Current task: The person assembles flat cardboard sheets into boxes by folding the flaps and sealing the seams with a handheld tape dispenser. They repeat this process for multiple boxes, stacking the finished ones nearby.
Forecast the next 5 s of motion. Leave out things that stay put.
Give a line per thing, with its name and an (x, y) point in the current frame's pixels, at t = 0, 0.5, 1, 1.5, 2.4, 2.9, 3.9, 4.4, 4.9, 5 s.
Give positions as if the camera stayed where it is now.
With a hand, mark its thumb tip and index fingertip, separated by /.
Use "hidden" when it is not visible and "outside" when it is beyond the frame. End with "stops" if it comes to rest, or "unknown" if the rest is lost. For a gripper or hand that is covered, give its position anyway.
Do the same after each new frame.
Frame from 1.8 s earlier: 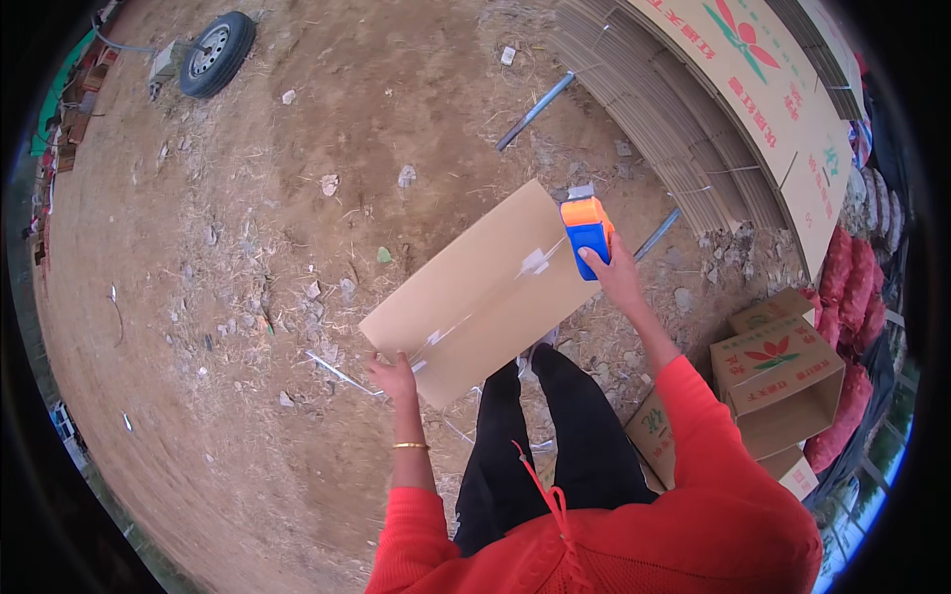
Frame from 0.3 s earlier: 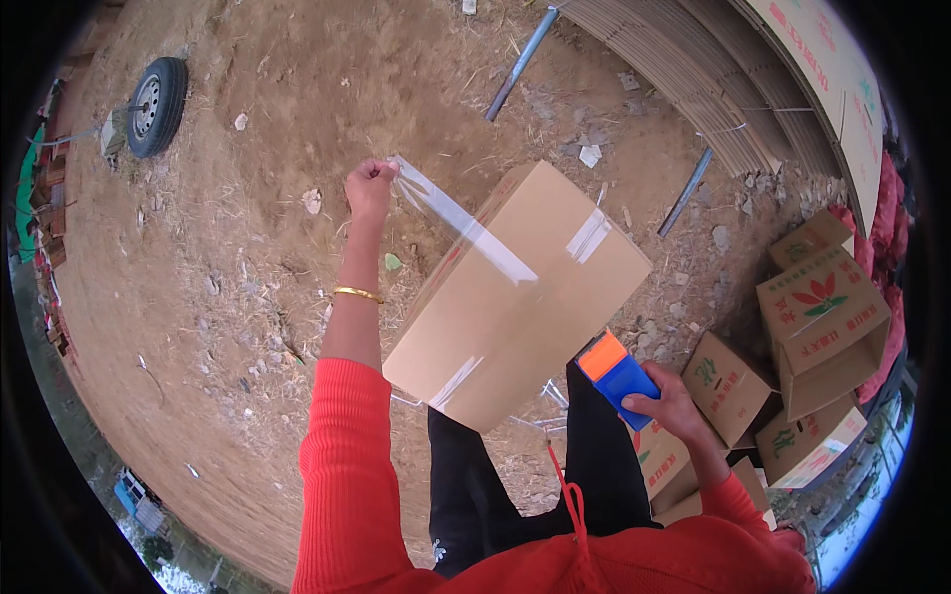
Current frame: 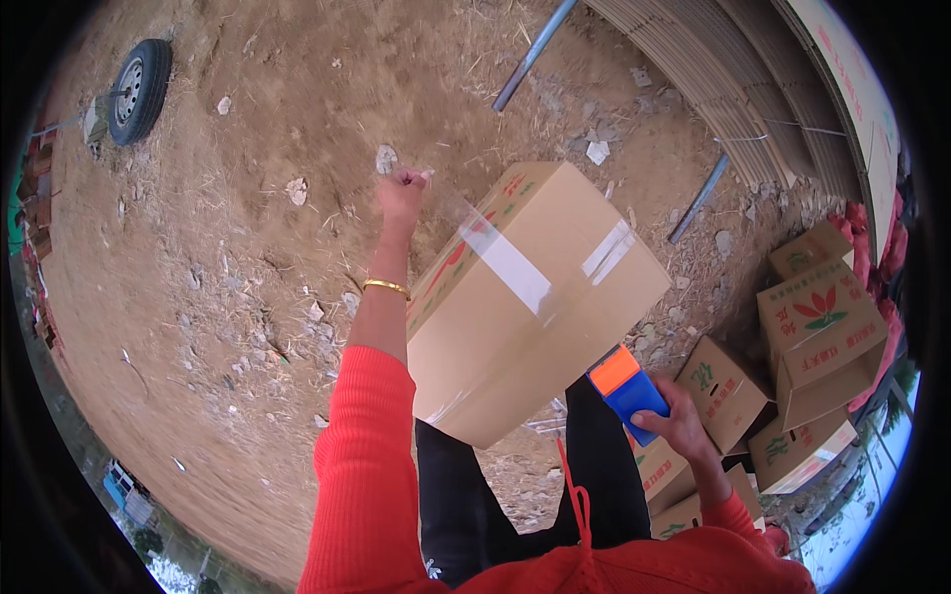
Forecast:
blue and orange tape dispenser: (629, 392) (626, 379) (626, 380) (617, 375) (568, 324) (560, 309) (577, 319) (618, 323) (671, 327) (666, 336)
assembled printed cardboard box: (528, 301) (539, 298) (542, 301) (539, 309) (471, 270) (476, 271) (465, 287) (477, 306) (517, 306) (518, 305)
left hand: (425, 174)/(420, 183) (486, 213)/(476, 218) (491, 204)/(487, 204) (516, 241)/(482, 220) (437, 215)/(419, 228) (437, 216)/(411, 235) (426, 199)/(429, 219) (425, 222)/(412, 217) (545, 329)/(553, 283) (522, 331)/(528, 289)
right hand: (634, 417)/(641, 401) (630, 401)/(635, 385) (631, 400)/(635, 376) (624, 402)/(632, 378) (568, 339)/(574, 323) (561, 322)/(567, 315) (557, 302)/(558, 313) (574, 299)/(580, 310) (669, 337)/(668, 332) (659, 356)/(666, 339)

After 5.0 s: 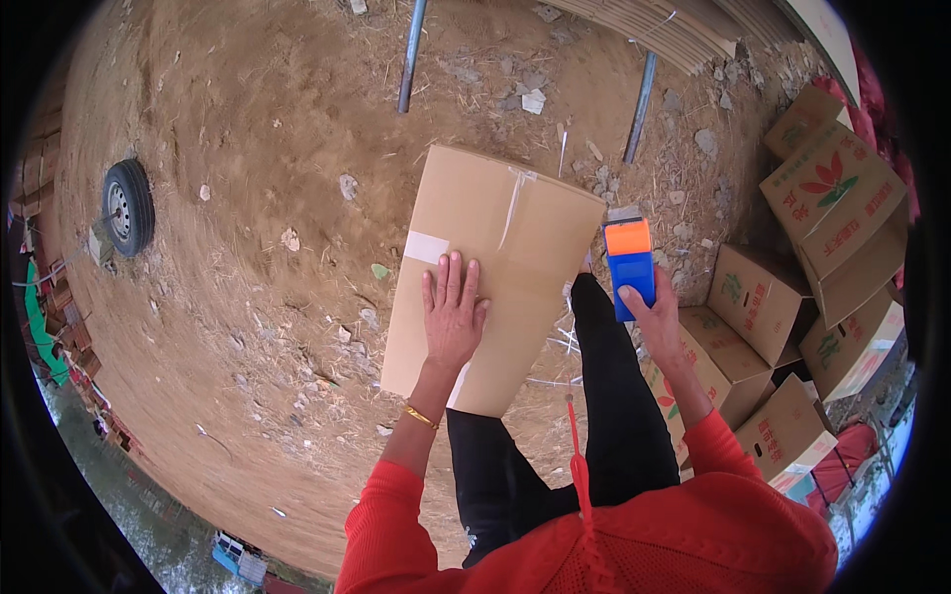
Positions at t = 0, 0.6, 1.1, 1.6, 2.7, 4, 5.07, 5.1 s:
blue and orange tape dispenser: (630, 264) (487, 368) (479, 402) (481, 393) (527, 384) (528, 320) stops
assembled printed cardboard box: (487, 276) (496, 266) (496, 266) (494, 260) (477, 289) (489, 266) (513, 271) (511, 270)
left hand: (486, 301)/(473, 262) (444, 349)/(445, 354) (352, 281)/(357, 288) (443, 278)/(431, 273) (430, 301)/(413, 294) (358, 312)/(347, 315) stops
right hand: (624, 288)/(635, 267) (498, 405)/(509, 355) (483, 428)/(500, 402) (482, 420)/(503, 396) (529, 407)/(554, 389) (520, 332)/(535, 324) (514, 316)/(524, 327) (512, 312)/(523, 324)

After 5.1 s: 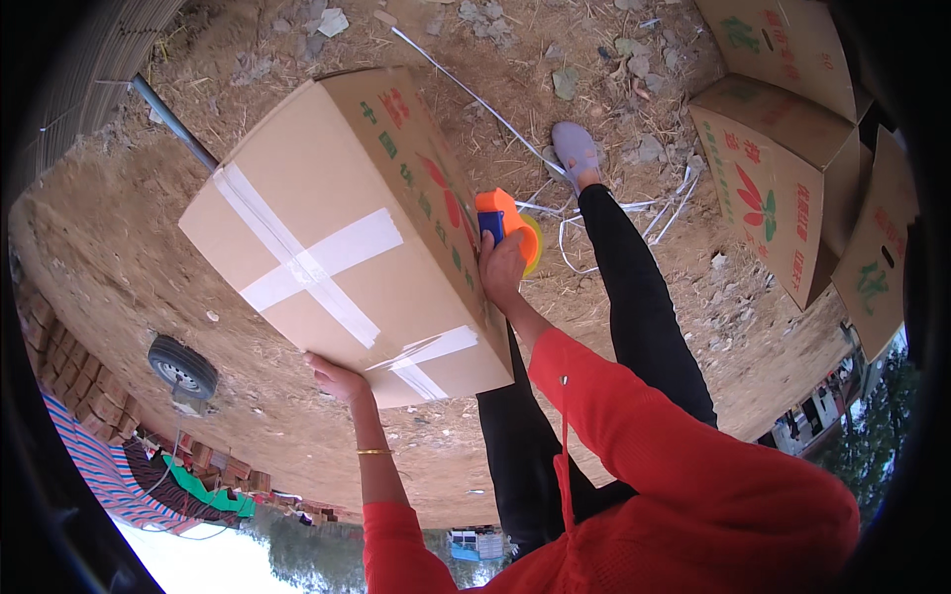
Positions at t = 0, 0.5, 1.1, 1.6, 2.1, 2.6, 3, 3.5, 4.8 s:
blue and orange tape dispenser: (505, 227) (514, 231) (500, 192) hidden hidden hidden (824, 209) (854, 218) hidden
assembled printed cardboard box: (354, 238) (353, 244) (347, 235) (469, 153) (767, 274) hidden hidden hidden hidden
left hand: (304, 353)/(322, 348) (305, 359)/(324, 351) (298, 356)/(315, 335) (331, 324)/(343, 254) unknown
right hand: (484, 232)/(509, 234) (493, 248)/(517, 249) (486, 199)/(508, 204) (548, 210)/(562, 216) (672, 273)/(645, 264) unknown

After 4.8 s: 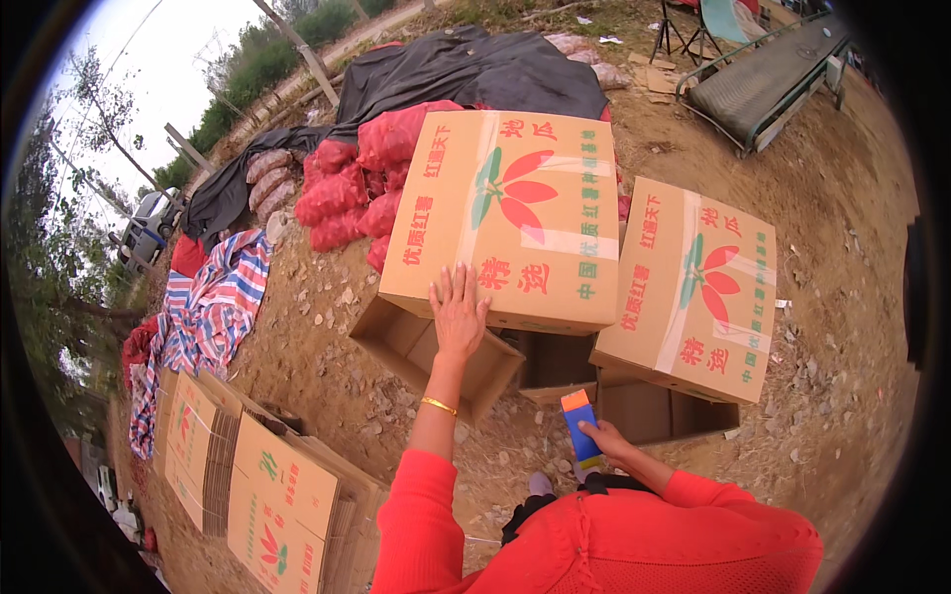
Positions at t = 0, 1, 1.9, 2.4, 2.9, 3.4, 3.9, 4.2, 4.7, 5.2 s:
blue and orange tape dispenser: (582, 426) (591, 426) (594, 431) (580, 421) (492, 453) (433, 468) (405, 432) (391, 422) (372, 423) (349, 456)
flat printed cardboard sheet: (279, 508) (279, 508) (279, 508) (279, 508) (279, 508) (279, 508) (219, 479) (217, 474) (294, 518) (313, 536)
left hand: (486, 299)/(469, 267) (461, 323)/(454, 292) (448, 289)/(426, 291) (434, 316)/(414, 302) (372, 494)/(369, 497) (355, 487)/(361, 489) (332, 498)/(346, 491) (334, 513)/(338, 510) (416, 502)/(423, 499) (418, 538)/(426, 534)
right hand: (580, 424)/(577, 434) (590, 426)/(589, 432) (592, 439)/(597, 436) (577, 429)/(580, 425) (490, 459)/(493, 456) (430, 474)/(439, 471) (402, 437)/(413, 434) (388, 426)/(398, 423) (370, 426)/(378, 424) (346, 461)/(353, 457)

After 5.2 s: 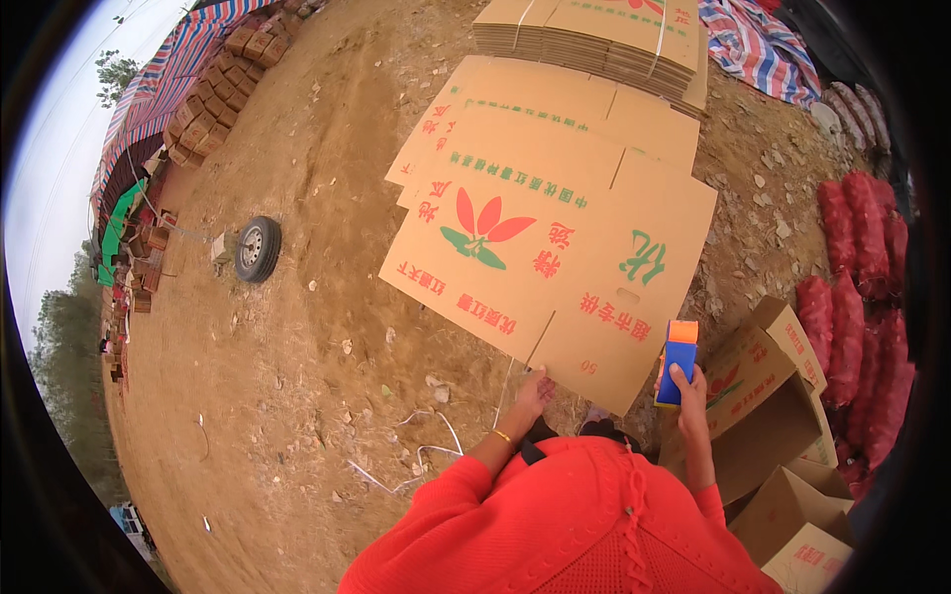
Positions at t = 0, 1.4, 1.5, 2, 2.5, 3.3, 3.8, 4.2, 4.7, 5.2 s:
blue and orange tape dispenser: (678, 362) (548, 324) (530, 319) (466, 291) (447, 266) (456, 271) (456, 273) (456, 276) (484, 287) (646, 336)
left hand: (542, 367)/(546, 370) (471, 312)/(469, 310) (481, 291)/(492, 291) (449, 269)/(451, 275) (411, 253)/(411, 256) (437, 268)/(440, 271) (444, 274)/(452, 275) (432, 250)/(439, 267) (425, 245)/(429, 261) (408, 240)/(410, 260)
right hand: (674, 363)/(673, 360) (546, 341)/(560, 327) (530, 336)/(545, 322) (460, 297)/(482, 296) (440, 267)/(462, 269) (449, 274)/(474, 273) (449, 274)/(473, 275) (449, 276)/(474, 280) (478, 290)/(505, 296) (650, 344)/(669, 342)

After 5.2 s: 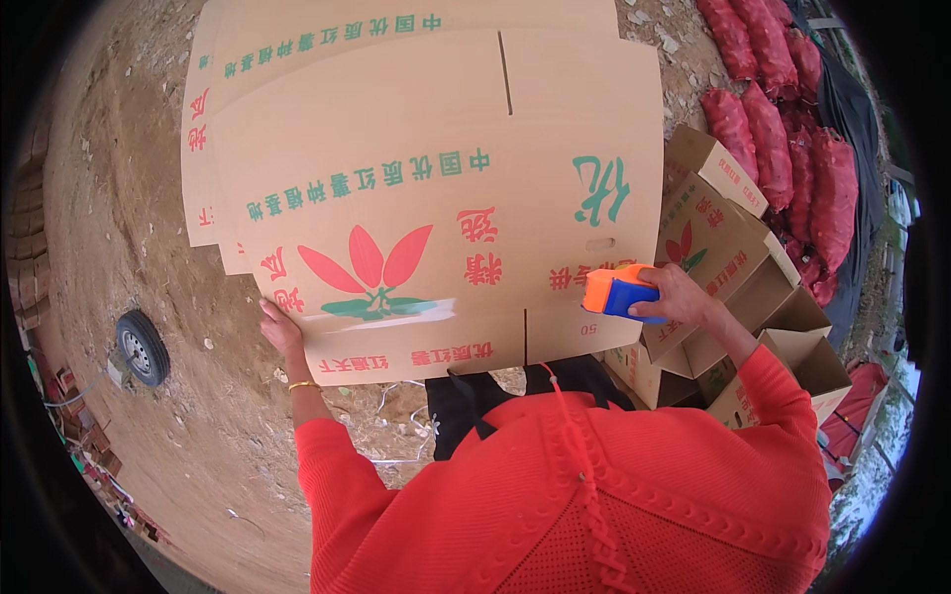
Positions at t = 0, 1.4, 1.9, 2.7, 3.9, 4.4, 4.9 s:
blue and orange tape dispenser: (623, 294) (662, 278) (654, 277) (658, 286) hidden (476, 304) (547, 319)
flat printed cardboard sheet: (438, 208) (463, 194) (449, 202) (465, 207) hidden (229, 192) (301, 218)
left hand: (262, 296)/(279, 305) (297, 291)/(267, 296) (586, 301)/(595, 267) (436, 368)/(453, 342) unknown
right hand: (635, 311)/(648, 290) (661, 288)/(664, 272) (655, 288)/(657, 273) (654, 285)/(646, 282) unknown

